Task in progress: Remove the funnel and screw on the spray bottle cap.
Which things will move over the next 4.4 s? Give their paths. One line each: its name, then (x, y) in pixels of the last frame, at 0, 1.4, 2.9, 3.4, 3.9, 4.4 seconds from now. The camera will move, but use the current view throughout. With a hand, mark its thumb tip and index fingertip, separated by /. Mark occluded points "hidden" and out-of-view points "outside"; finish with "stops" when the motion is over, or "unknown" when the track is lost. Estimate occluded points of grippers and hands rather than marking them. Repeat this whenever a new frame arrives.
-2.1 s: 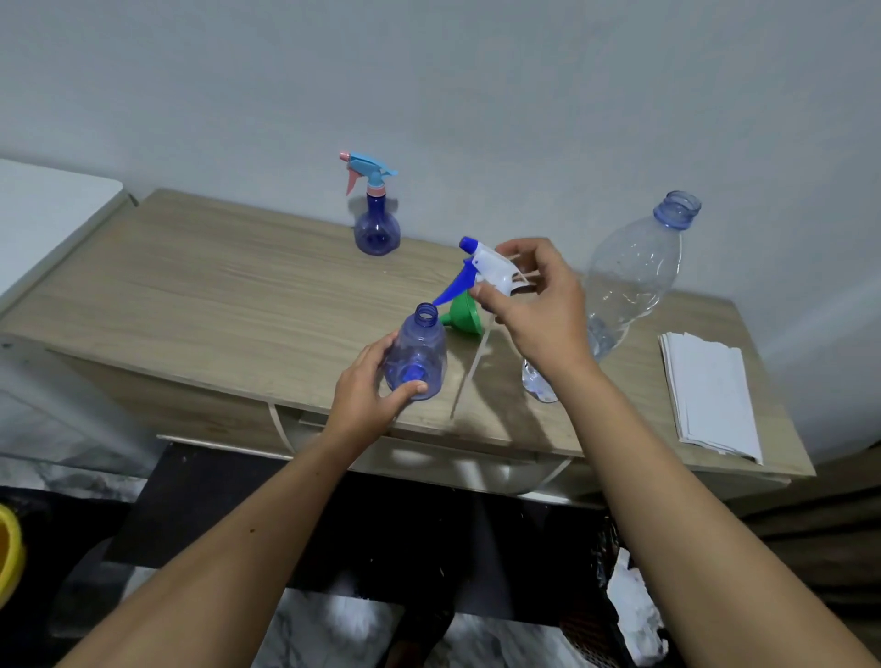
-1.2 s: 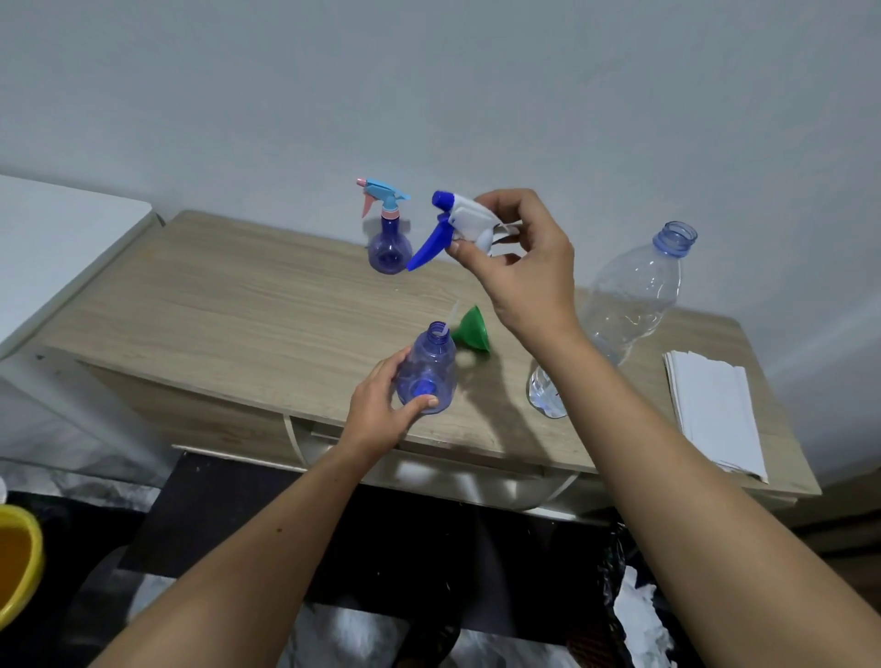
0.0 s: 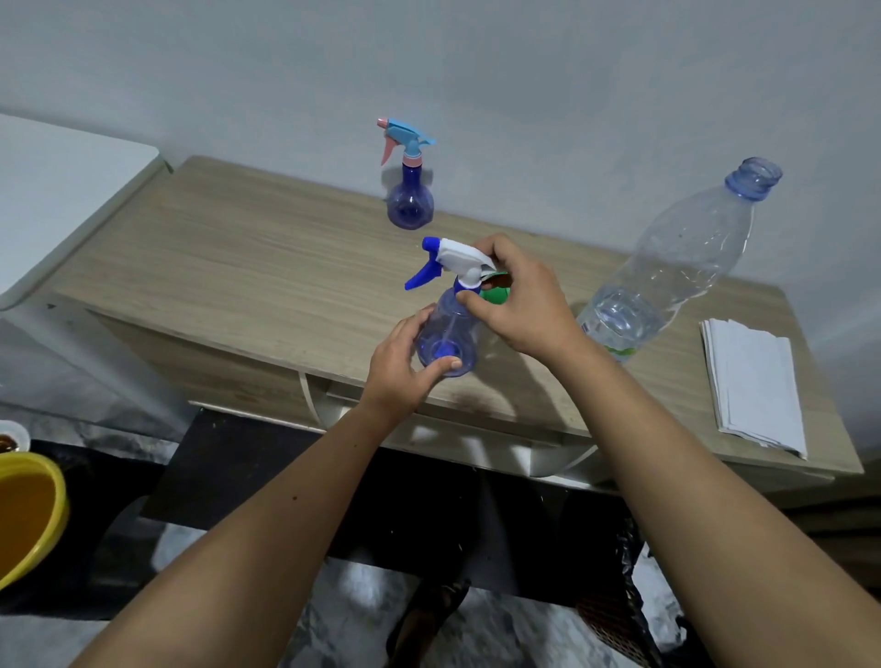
white and blue trigger spray cap: (461, 262) (477, 257) (483, 259) stops
left hand: (456, 359)/(433, 310) (457, 360)/(432, 313) (458, 363)/(432, 314) (459, 363)/(433, 316) (459, 365)/(431, 317) (441, 364)/(412, 303)

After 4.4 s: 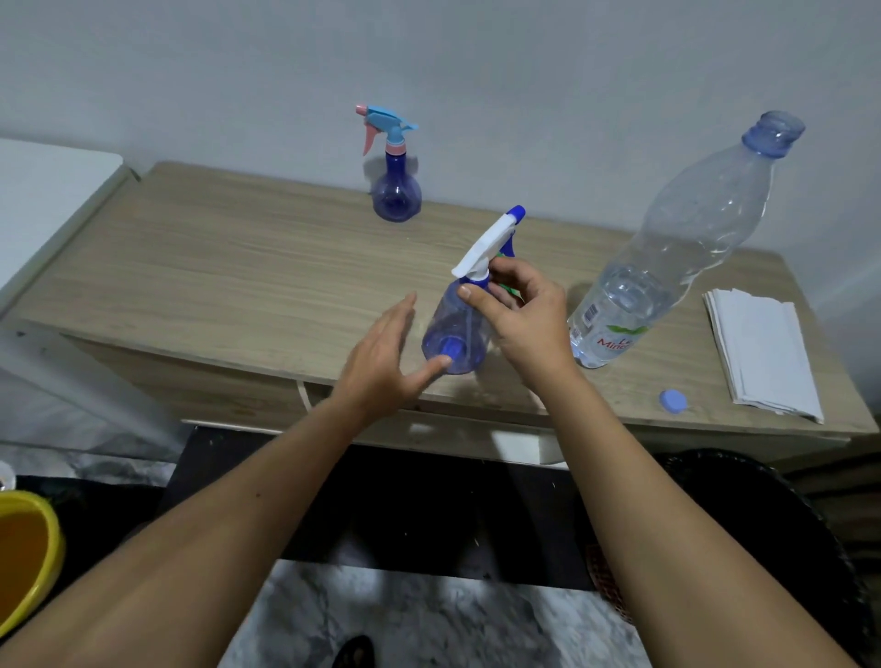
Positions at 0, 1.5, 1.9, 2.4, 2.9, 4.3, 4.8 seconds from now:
tall translucent blue spray bottle: (458, 328) (444, 402) (435, 403) (438, 406) (436, 406) (457, 322) (449, 259)
white and blue trigger spray cap: (487, 247) (425, 279) (405, 290) (403, 292) (402, 288) (463, 241) (464, 179)
left hand: (446, 360)/(410, 298) (364, 330)/(332, 286) (364, 331)/(332, 286) (364, 330)/(331, 285) (364, 331)/(331, 287) (473, 366)/(456, 310) (470, 299)/(445, 234)
right hand: (465, 294)/(483, 270) (433, 289)/(419, 312) (404, 291)/(406, 328) (406, 296)/(402, 330) (402, 291)/(403, 330) (472, 280)/(477, 262) (465, 230)/(472, 209)

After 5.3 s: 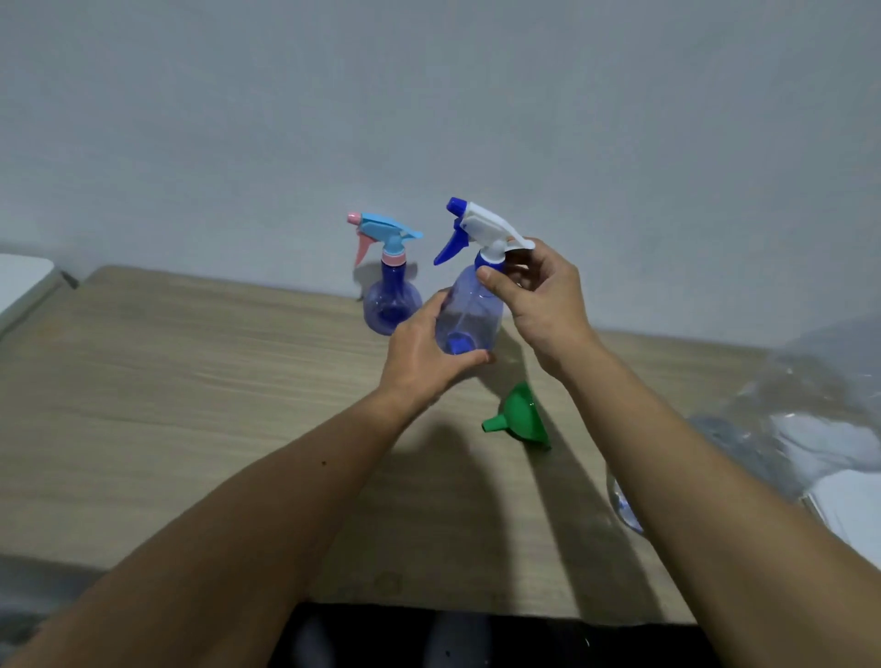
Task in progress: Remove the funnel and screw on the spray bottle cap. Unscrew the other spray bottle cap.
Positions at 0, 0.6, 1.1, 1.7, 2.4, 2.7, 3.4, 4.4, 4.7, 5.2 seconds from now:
round dark blue spray bottle: (391, 303) (391, 303) (391, 303) (380, 302) (376, 331) (415, 390) (504, 536) stops
light blue and pink trigger spray cap: (384, 233) (384, 233) (384, 233) (384, 233) (376, 256) (418, 312) (535, 476) (549, 500) (546, 491) (551, 490)
left hand: (497, 353)/(449, 287) (492, 341)/(455, 284) (482, 351)/(432, 293) (404, 327)/(366, 280) (394, 358)/(369, 307) (431, 425)/(403, 364) (532, 594)/(482, 495) (535, 612)/(491, 502) (528, 600)/(492, 503) (537, 607)/(487, 501)
right hand: (483, 278)/(493, 257) (477, 269)/(488, 245) (483, 280)/(518, 254) (376, 272)/(404, 245) (378, 290)/(392, 277) (421, 357)/(433, 336) (529, 525)/(547, 490) (547, 525)/(561, 492) (541, 519)/(565, 492) (557, 523)/(552, 485)

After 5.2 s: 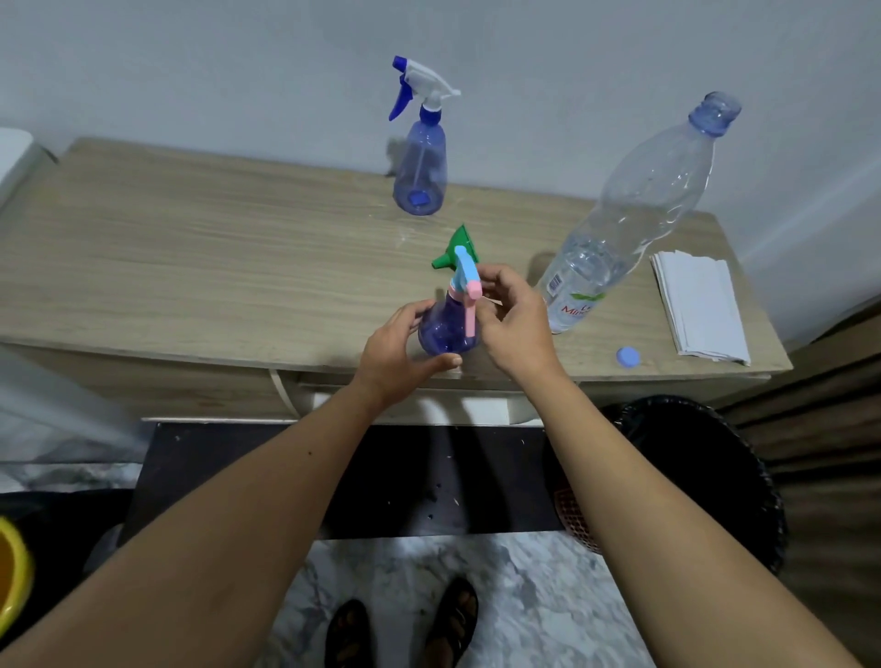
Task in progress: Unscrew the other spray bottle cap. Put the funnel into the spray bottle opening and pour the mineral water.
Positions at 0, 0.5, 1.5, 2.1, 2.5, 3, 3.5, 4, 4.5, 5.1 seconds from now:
light blue and pink trigger spray cap: (467, 274) (472, 263) (535, 234) (510, 316) (506, 318) stops
green plastic funnel: (458, 245) (458, 245) (458, 245) (458, 245) (458, 245) (458, 245) (459, 251) (494, 225) (481, 260) (463, 267)
right hand: (475, 303)/(471, 277) (470, 287)/(478, 267) (534, 257)/(555, 255) (506, 330)/(524, 331) (500, 329)/(519, 333) (492, 290)/(501, 278) (466, 267)/(471, 260) (507, 252)/(508, 240) (492, 297)/(487, 288) (463, 307)/(469, 294)

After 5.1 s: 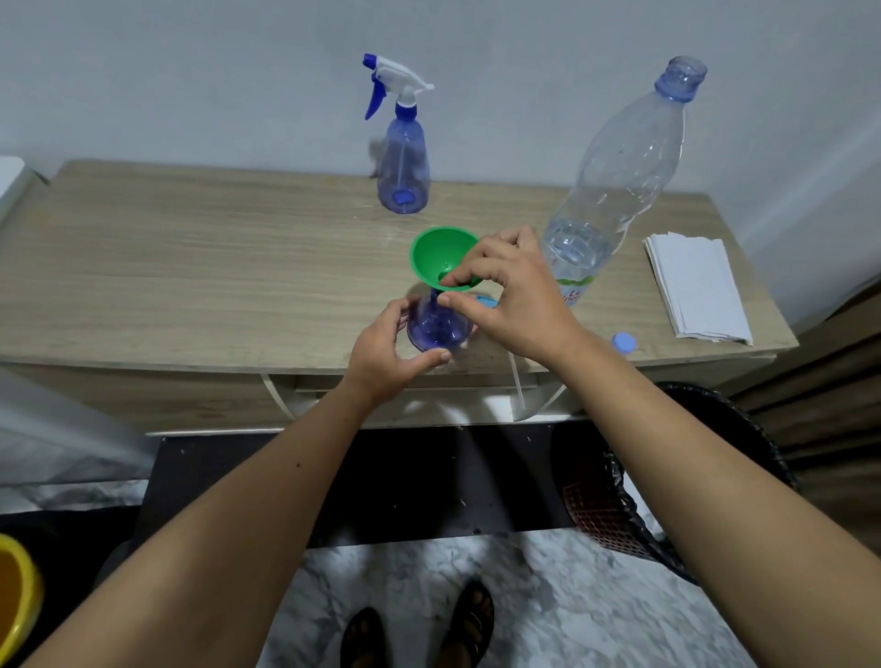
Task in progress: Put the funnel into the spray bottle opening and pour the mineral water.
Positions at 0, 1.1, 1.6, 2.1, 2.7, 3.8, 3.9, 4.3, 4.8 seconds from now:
large clear mineral water bottle: (617, 186) (617, 186) (612, 195) (640, 205) (612, 290) (610, 334) stops
left hand: (451, 354)/(421, 304) (452, 361)/(398, 311) (460, 350)/(413, 308) stops
right hand: (442, 297)/(448, 284) (527, 285)/(543, 267) (566, 228)/(623, 203) (606, 217)/(645, 182) (569, 282)/(580, 233) (551, 340)/(579, 277) (550, 341)/(578, 275) (556, 346)/(582, 277) (558, 347)/(583, 275)

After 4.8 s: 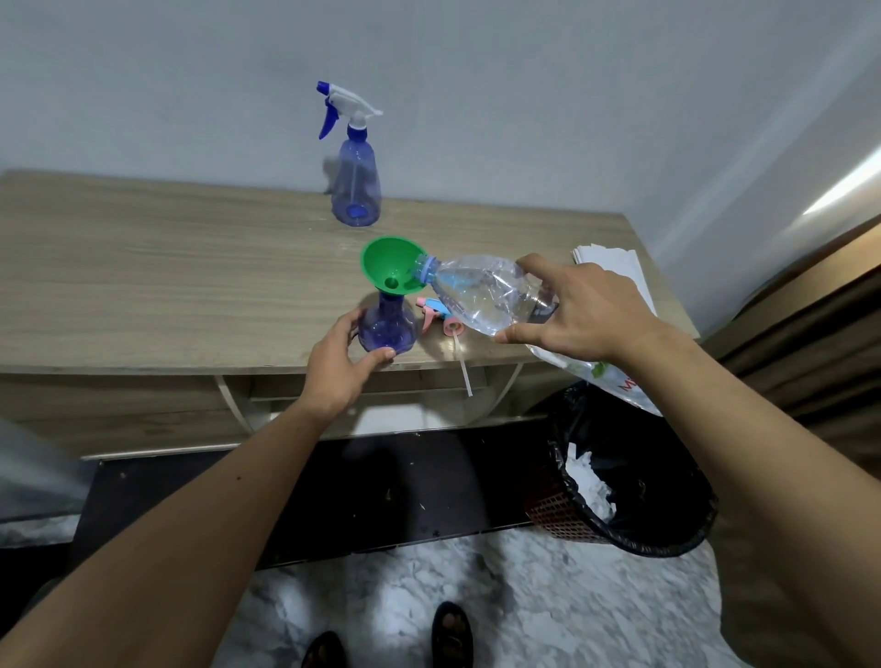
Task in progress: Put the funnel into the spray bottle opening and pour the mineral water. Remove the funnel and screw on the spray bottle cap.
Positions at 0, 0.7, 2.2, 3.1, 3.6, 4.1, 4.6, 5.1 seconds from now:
green plastic funnel: (394, 266) (394, 266) (394, 266) (394, 266) (391, 267) (404, 247) (417, 229) (414, 263)
large clear mineral water bottle: (534, 314) (532, 312) (534, 188) (530, 178) stops
right hand: (494, 329)/(513, 270) (493, 329)/(514, 271) (506, 189)/(550, 171) (519, 210)/(573, 189) (417, 301)/(424, 270) (424, 258)/(423, 249) (442, 235)/(440, 222) (436, 269)/(433, 260)

